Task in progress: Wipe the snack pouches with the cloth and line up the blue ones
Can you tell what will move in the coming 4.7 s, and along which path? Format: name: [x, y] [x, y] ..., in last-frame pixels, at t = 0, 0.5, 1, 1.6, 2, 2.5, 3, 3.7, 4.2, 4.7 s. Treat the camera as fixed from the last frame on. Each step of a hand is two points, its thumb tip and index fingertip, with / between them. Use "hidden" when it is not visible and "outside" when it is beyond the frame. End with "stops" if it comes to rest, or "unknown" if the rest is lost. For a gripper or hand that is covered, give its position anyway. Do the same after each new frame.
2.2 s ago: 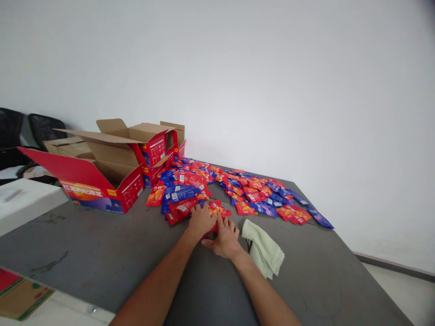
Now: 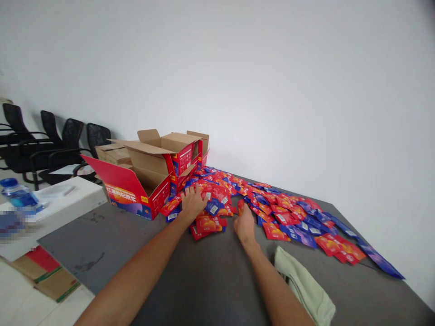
pale green cloth: [305, 287] [305, 287] [305, 287] [305, 296] [305, 305] [305, 305] [305, 305] [305, 305] outside [288, 281]
red snack pouch: [241, 208] [219, 194] hidden hidden hidden hidden hidden hidden hidden hidden
heap of red and blue pouches: [284, 216] [284, 216] [284, 216] [284, 216] [284, 216] [279, 213] [281, 221] [299, 256] [309, 257] [309, 257]
red snack pouch: hidden hidden hidden hidden hidden [296, 225] [296, 225] [296, 225] [314, 316] [300, 294]
left hand: [206, 196]/[199, 186] [208, 200]/[209, 191] [218, 208]/[219, 198] [270, 245]/[270, 232] [287, 236]/[283, 220] [280, 211]/[271, 197] [281, 218]/[275, 206] [294, 256]/[286, 236] [301, 286]/[298, 277] [286, 277]/[285, 277]
right hand: [239, 217]/[241, 204] [214, 190]/[209, 190] unknown

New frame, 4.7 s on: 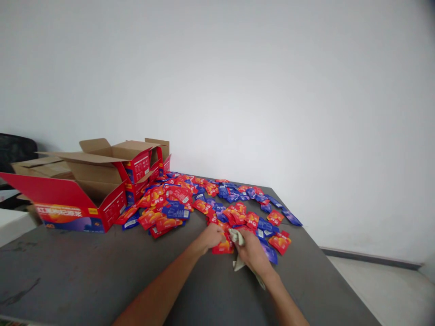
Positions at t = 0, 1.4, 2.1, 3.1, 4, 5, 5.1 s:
pale green cloth: [240, 252] [208, 241] [219, 240] [223, 236] [229, 248] [210, 248] [213, 244]
red snack pouch: [224, 244] [212, 214] [206, 212] [212, 216] [187, 219] stops
left hand: [225, 241]/[225, 241] [208, 219]/[213, 215] [207, 217]/[205, 207] [213, 217]/[219, 218] [200, 223]/[201, 222] [209, 216]/[209, 215] [211, 216]/[213, 217]
right hand: [241, 242]/[235, 238] [215, 241]/[203, 222] [221, 233]/[214, 218] [227, 231]/[222, 213] [231, 232]/[224, 220] [215, 242]/[204, 227] [217, 240]/[206, 225]

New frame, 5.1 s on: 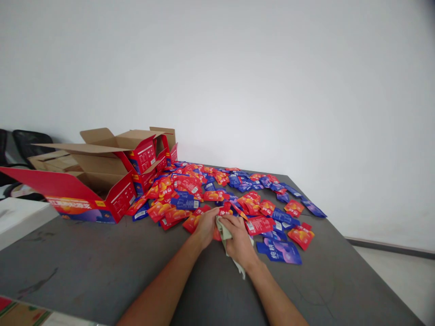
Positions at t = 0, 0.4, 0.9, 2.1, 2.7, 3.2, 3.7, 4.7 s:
pale green cloth: [225, 235] [231, 228] [233, 232] [220, 240] [240, 237] [239, 237] [237, 233] [233, 228]
red snack pouch: [223, 219] [222, 232] [216, 221] [213, 216] [199, 218] [195, 220] stops
red snack pouch: hidden hidden hidden [229, 218] [229, 218] [229, 220] [222, 219] [223, 229]
left hand: [223, 210]/[225, 210] [225, 209]/[230, 211] [215, 210]/[212, 203] [216, 209]/[217, 201] [218, 216]/[221, 212] [232, 227]/[227, 220] [225, 214]/[223, 210] [232, 229]/[237, 212]
right hand: [231, 236]/[218, 219] [235, 231]/[223, 215] [234, 226]/[226, 214] [226, 240]/[211, 226] [244, 228]/[237, 215] [243, 229]/[236, 216] [239, 225]/[232, 212] [238, 229]/[226, 214]

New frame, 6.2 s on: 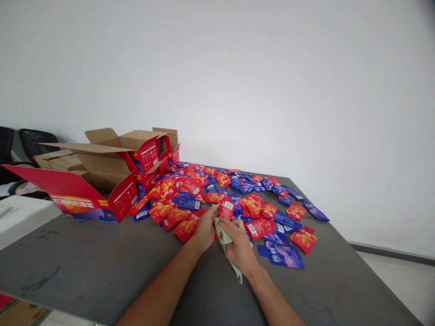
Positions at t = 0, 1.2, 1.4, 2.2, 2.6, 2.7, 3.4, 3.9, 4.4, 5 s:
pale green cloth: [224, 238] [241, 238] [242, 237] [240, 235] [236, 231] [241, 226] [239, 233] [226, 238] [233, 233] [240, 241]
red snack pouch: [226, 213] [201, 216] [199, 219] [199, 219] [199, 219] [199, 219] [199, 219] [199, 219] [199, 219] hidden
blue snack pouch: [233, 239] [233, 239] [233, 239] [226, 226] [226, 229] [230, 228] [222, 218] [226, 216] [225, 227] [213, 212]
left hand: [221, 205]/[228, 206] [207, 220]/[212, 213] [218, 220]/[219, 219] [227, 231]/[229, 225] [225, 237]/[235, 210] [227, 235]/[237, 211] [223, 216]/[221, 207] [221, 208]/[231, 214] [224, 209]/[234, 214] [219, 218]/[221, 208]
right hand: [230, 237]/[217, 221] [245, 231]/[237, 217] [247, 232]/[239, 216] [244, 229]/[236, 215] [241, 230]/[231, 214] [245, 227]/[236, 211] [240, 227]/[232, 213] [231, 235]/[219, 219] [238, 234]/[226, 216] [245, 237]/[232, 221]

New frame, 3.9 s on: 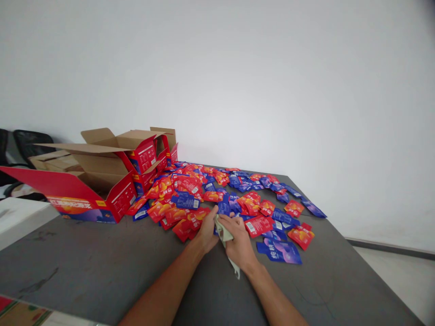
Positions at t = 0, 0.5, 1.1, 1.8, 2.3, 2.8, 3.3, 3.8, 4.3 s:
pale green cloth: [224, 235] [231, 230] [239, 238] [243, 238] [241, 236] [230, 234] [237, 226] [229, 234] [226, 234]
blue snack pouch: [224, 214] [222, 225] [211, 210] [192, 216] [195, 215] stops
red snack pouch: hidden hidden hidden [215, 197] [218, 199] [221, 209] [227, 226] [220, 213] [218, 215]
left hand: [220, 206]/[230, 212] [222, 208]/[233, 212] [217, 216]/[219, 207] [212, 210]/[212, 204] [223, 204]/[227, 197] unknown
right hand: [229, 232]/[218, 218] [236, 232]/[224, 214] [243, 234]/[231, 219] [247, 231]/[237, 215] [246, 229]/[235, 214] [236, 233]/[224, 216] [241, 224]/[232, 210] [232, 231]/[221, 217] [228, 227]/[222, 216]

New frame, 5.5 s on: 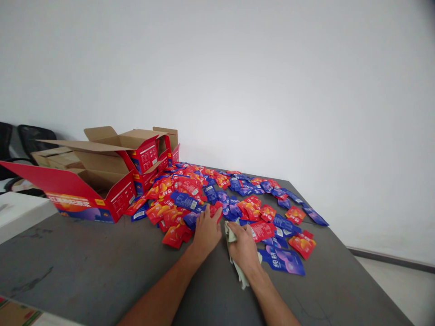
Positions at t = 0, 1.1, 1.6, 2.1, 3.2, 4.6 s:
pale green cloth: [232, 247] [243, 245] [234, 239] [243, 231] [228, 237] [241, 245]
red snack pouch: [214, 213] [203, 228] [203, 228] [203, 228] [203, 228] hidden
blue snack pouch: [232, 216] [234, 216] [234, 219] [230, 223] [219, 220] [192, 211]
left hand: [218, 225]/[220, 208] [225, 226]/[234, 214] [226, 229]/[229, 215] [225, 235]/[233, 210] [218, 211]/[225, 214] [204, 219]/[201, 211]
right hand: [238, 241]/[224, 224] [249, 237]/[242, 219] [239, 236]/[227, 219] [249, 232]/[241, 212] [231, 236]/[221, 219] [247, 240]/[237, 220]

